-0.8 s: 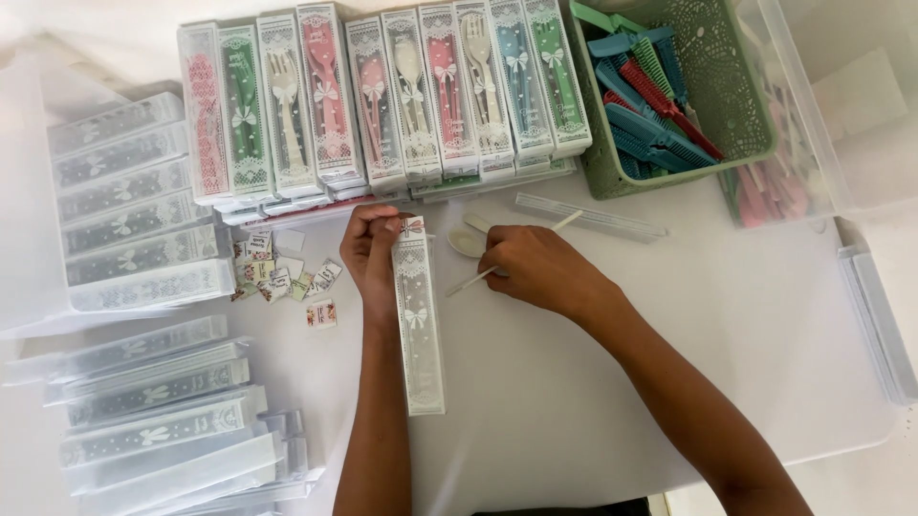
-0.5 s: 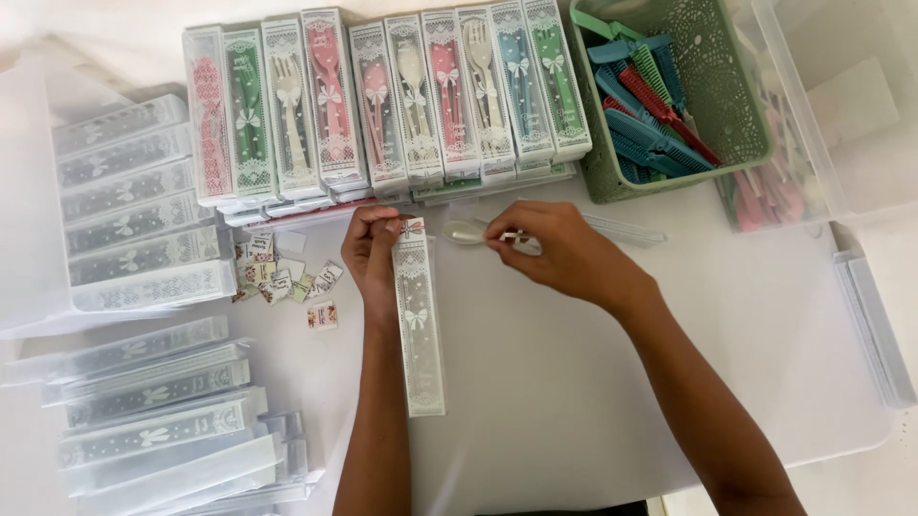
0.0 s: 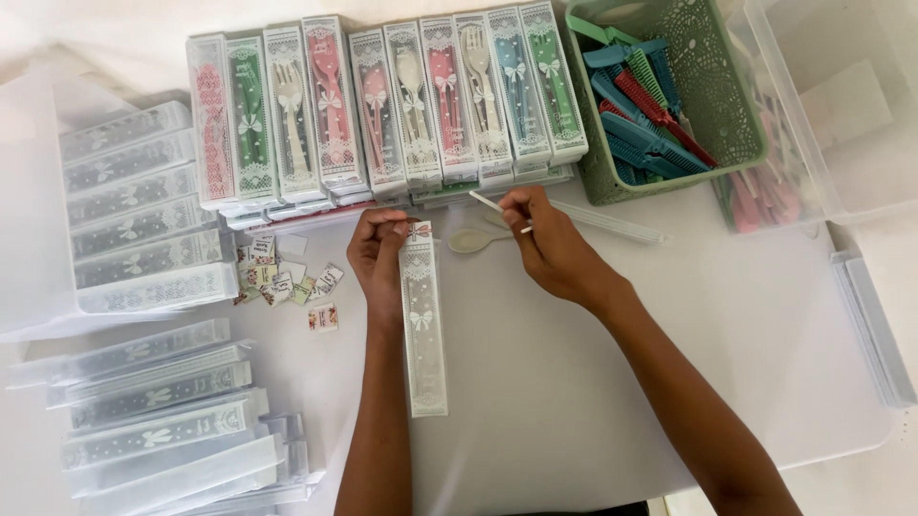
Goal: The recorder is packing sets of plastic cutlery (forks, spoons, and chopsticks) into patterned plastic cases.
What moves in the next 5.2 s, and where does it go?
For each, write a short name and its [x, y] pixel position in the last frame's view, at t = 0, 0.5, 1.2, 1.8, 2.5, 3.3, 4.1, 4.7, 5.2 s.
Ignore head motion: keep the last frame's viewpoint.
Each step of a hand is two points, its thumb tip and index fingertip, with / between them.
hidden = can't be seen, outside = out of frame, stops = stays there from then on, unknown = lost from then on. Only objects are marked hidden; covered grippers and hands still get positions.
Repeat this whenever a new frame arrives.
clear patterned plastic case: [422, 320] [423, 319] [431, 322] [432, 322] [442, 326] [453, 325] [449, 325] [448, 334] [449, 323]
pair of cream chopsticks: [502, 212] [534, 190] [507, 212] [499, 215] [516, 164] [487, 162] [459, 205] [473, 227] [450, 311]
left hand: [401, 225]/[401, 218] [402, 225]/[404, 217] [415, 228]/[417, 221] [418, 227]/[419, 220] [436, 234]/[438, 225] [446, 233]/[426, 218] [444, 229]/[425, 214] [457, 238]/[445, 225] [443, 229]/[430, 223]
right hand: [511, 220]/[510, 207] [547, 195]/[510, 165] [501, 221]/[491, 200] [495, 230]/[489, 204] [504, 184]/[498, 162] [483, 178]/[473, 169] [456, 223]/[462, 235] [473, 192]/[467, 152] [462, 217]/[454, 191]

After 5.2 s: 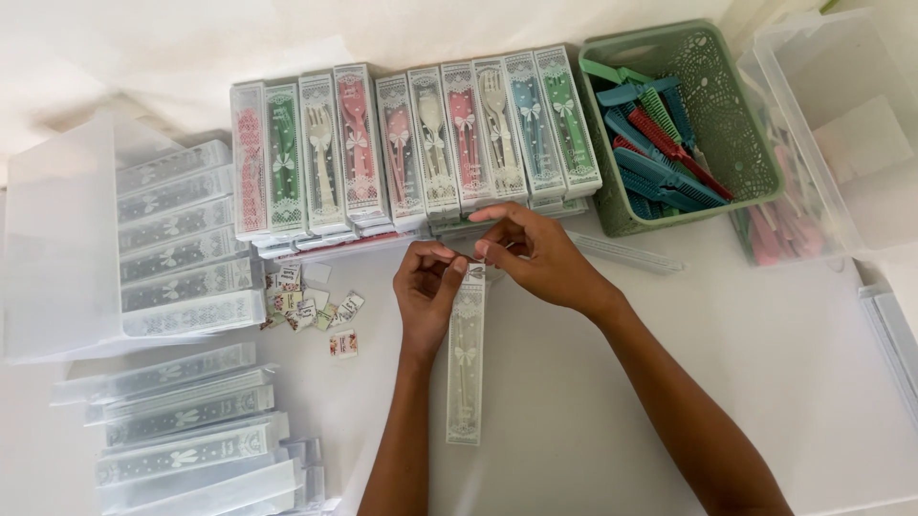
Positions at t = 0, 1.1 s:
pair of cream chopsticks: [468, 341] [461, 362]
right hand: [479, 252]/[472, 227] [535, 295]/[532, 280]

